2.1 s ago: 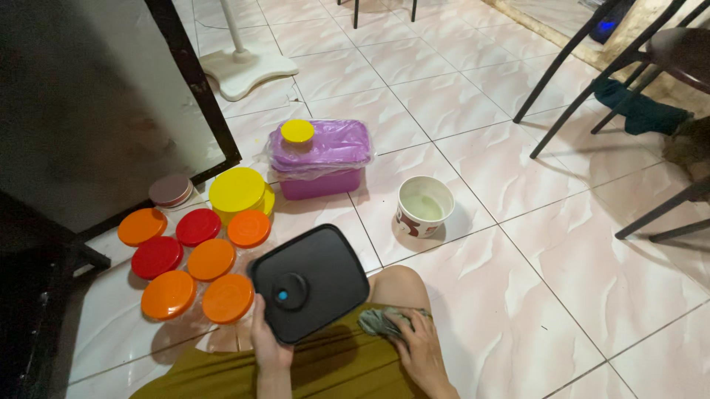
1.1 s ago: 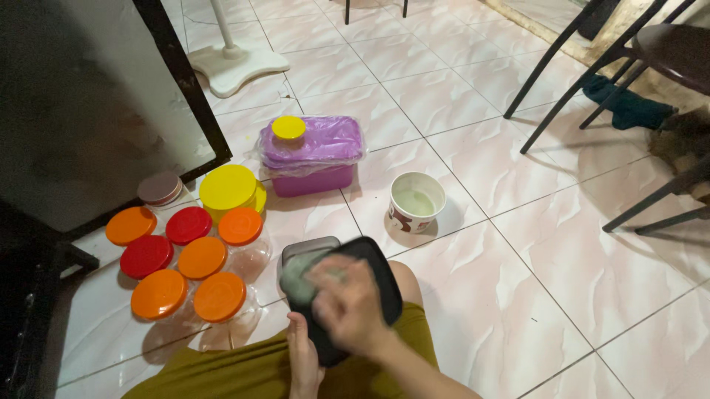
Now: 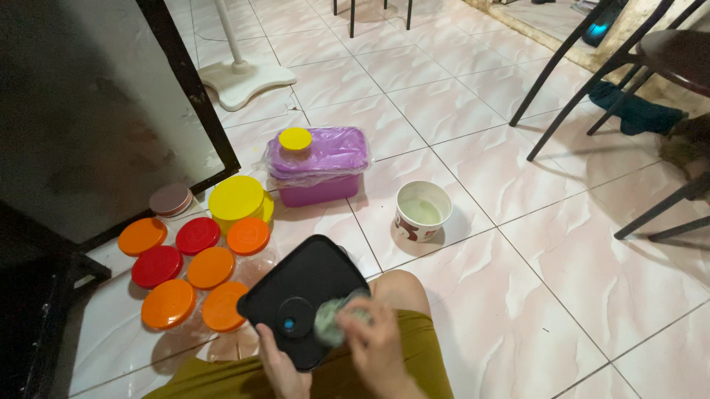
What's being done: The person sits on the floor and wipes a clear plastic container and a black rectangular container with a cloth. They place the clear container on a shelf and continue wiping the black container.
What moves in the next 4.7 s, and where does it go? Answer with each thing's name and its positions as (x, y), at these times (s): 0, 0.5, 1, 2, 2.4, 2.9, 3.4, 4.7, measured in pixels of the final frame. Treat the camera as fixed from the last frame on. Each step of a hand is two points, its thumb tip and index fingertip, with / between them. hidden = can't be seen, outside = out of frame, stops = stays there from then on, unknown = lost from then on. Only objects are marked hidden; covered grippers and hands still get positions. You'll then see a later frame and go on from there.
black rectangular lid with blue vent: (304, 300) (299, 290) (331, 321) (322, 313) (341, 340) (315, 312) (310, 310) (330, 327)
gray-green cloth: (337, 318) (299, 347) (306, 307) (332, 286) (320, 306) (298, 294) (293, 325) (282, 312)
left hand: (263, 331)/(281, 313) (254, 339)/(271, 324) (280, 322)/(289, 311) (279, 324)/(283, 309) (297, 326)/(304, 308) (289, 328)/(302, 313) (269, 335)/(294, 319) (274, 335)/(298, 316)
right hand: (348, 330)/(339, 321) (314, 351)/(299, 344) (325, 303)/(304, 300) (340, 293)/(325, 284) (325, 301)/(323, 287) (304, 299)/(300, 288) (302, 335)/(289, 324) (284, 322)/(275, 314)

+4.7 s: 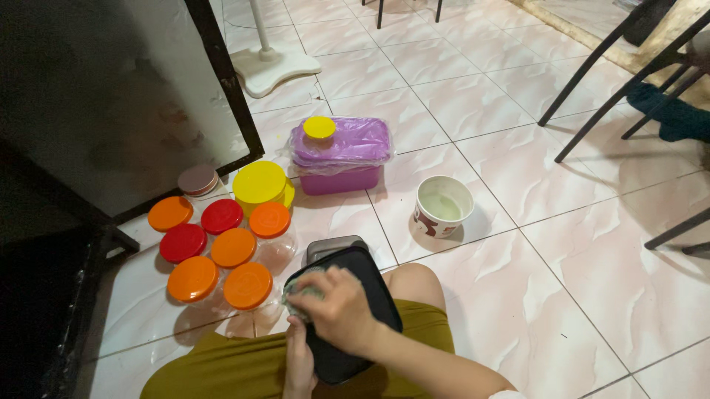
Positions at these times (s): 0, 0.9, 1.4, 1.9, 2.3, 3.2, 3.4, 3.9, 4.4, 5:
black rectangular lid with blue vent: (344, 315) (316, 292) (289, 296) (301, 294) (305, 298) (304, 298) (304, 302) (297, 308) (353, 331) (348, 335)
gray-green cloth: (302, 295) (310, 335) (340, 310) (348, 281) (311, 333) (362, 279) (348, 272) (345, 299) (298, 306) (305, 305)
left hand: (290, 317)/(313, 302) (260, 319)/(290, 306) (235, 328)/(263, 300) (256, 329)/(279, 301) (259, 334)/(293, 310) (255, 333)/(275, 309) (267, 325)/(282, 324) (256, 324)/(264, 309) (313, 319)/(314, 309) (310, 322)/(313, 312)
right hand: (304, 304)/(296, 297) (319, 348)/(302, 342) (350, 312)/(338, 306) (352, 286)/(346, 275) (321, 335)/(309, 328) (365, 285)/(357, 277) (350, 275)/(343, 265) (346, 299)/(339, 290) (299, 327)/(289, 319) (308, 315)/(300, 303)

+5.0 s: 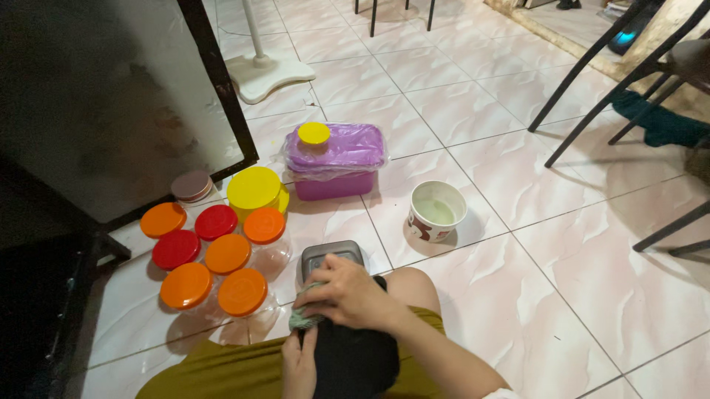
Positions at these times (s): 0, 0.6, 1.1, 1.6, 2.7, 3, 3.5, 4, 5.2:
black rectangular lid with blue vent: (349, 339) (336, 333) (345, 344) (341, 345) (323, 305) (335, 328) (334, 300) (295, 303) (299, 297)
gray-green cloth: (307, 308) (372, 283) (361, 274) (334, 298) (334, 319) (328, 283) (307, 313) (347, 307) (344, 324)
left hand: (312, 326)/(315, 316) (290, 324)/(296, 313) (302, 322)/(310, 310) (303, 321)/(310, 311) (274, 330)/(288, 310) (286, 325)/(293, 313) (282, 326)/(302, 307) (242, 336)/(256, 312) (250, 335)/(262, 309)
right hand: (310, 318)/(302, 306) (369, 286)/(372, 278) (366, 291)/(361, 277) (342, 307)/(332, 300) (341, 322)/(332, 312) (329, 287)/(321, 279) (311, 332)/(298, 318) (363, 309)/(340, 308) (355, 325)/(339, 315)

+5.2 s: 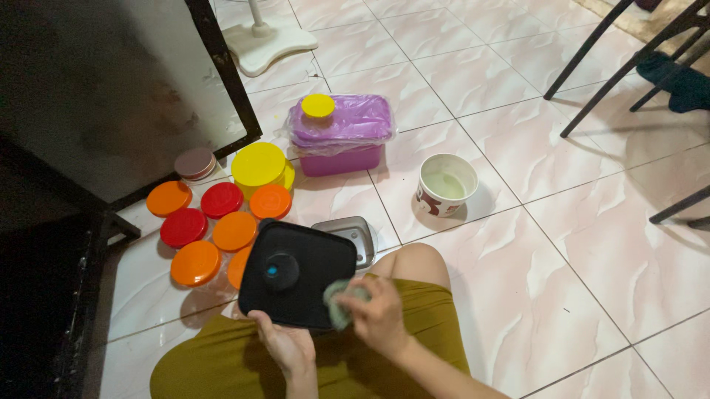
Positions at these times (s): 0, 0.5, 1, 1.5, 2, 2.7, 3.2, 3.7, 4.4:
black rectangular lid with blue vent: (297, 276) (304, 280) (315, 298) (338, 320) (328, 311) (329, 292) (318, 283) (319, 290) (323, 303)
gray-green cloth: (343, 303) (319, 324) (326, 259) (320, 273) (350, 265) (293, 288) (295, 305) (344, 259) (304, 284)
left hand: (249, 314)/(260, 288) (251, 316)/(261, 297) (264, 311)/(274, 297) (285, 299)/(298, 292) (275, 303)/(287, 297) (278, 304)/(288, 286) (270, 306)/(277, 291) (273, 302)/(274, 293) (281, 299)/(286, 290)
right hand: (354, 303)/(337, 294) (328, 328)/(310, 323) (332, 267)/(319, 254) (327, 284)/(313, 279) (356, 272)/(344, 259) (289, 307)/(284, 284) (306, 318)/(287, 302) (349, 265)/(338, 253) (303, 304)/(288, 291)

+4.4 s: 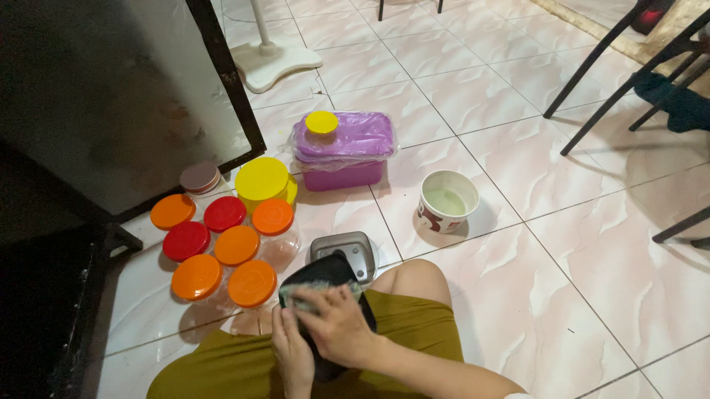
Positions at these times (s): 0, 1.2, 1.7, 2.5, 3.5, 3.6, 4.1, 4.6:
black rectangular lid with blue vent: (328, 315) (319, 296) (314, 308) (325, 288) (332, 298) (326, 296) (333, 293) (325, 291)
gray-green cloth: (311, 296) (334, 324) (323, 264) (330, 331) (359, 278) (358, 305) (316, 317) (364, 293)
left hand: (287, 311)/(292, 301) (264, 321)/(263, 308) (269, 322)/(272, 312) (282, 317)/(279, 306) (290, 312)/(285, 303) (286, 312)/(286, 301) (287, 313)/(290, 302) (268, 312)/(262, 295)
right hand: (310, 316)/(296, 303) (342, 340)/(330, 332) (328, 271)/(315, 256) (329, 344)/(317, 334) (363, 281)/(355, 268) (360, 308)/(351, 297) (314, 339)/(302, 322) (367, 313)/(363, 299)

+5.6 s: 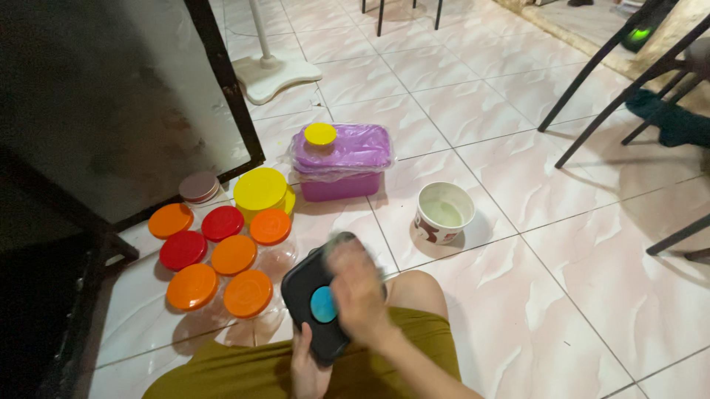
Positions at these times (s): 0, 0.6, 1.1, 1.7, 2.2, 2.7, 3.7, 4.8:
black rectangular lid with blue vent: (331, 299) (324, 298) (316, 303) (291, 299) (286, 301) (295, 308) (306, 312) (294, 313)
gray-green cloth: (344, 253) (280, 316) (278, 316) (293, 352) (300, 354) (300, 304) (291, 360) (280, 357)
left hand: (304, 327)/(306, 302) (317, 350)/(308, 314) (305, 355)/(295, 322) (244, 338)/(288, 322) (247, 347)/(277, 315) (247, 340)/(286, 313) (246, 333)/(279, 312) (241, 340)/(286, 338)
right hand: (337, 284)/(328, 257) (300, 347)/(273, 323) (293, 344)/(272, 318) (304, 376)/(292, 365) (305, 377)/(294, 362) (296, 355)/(289, 321) (315, 386)/(294, 372) (296, 370)/(277, 359)

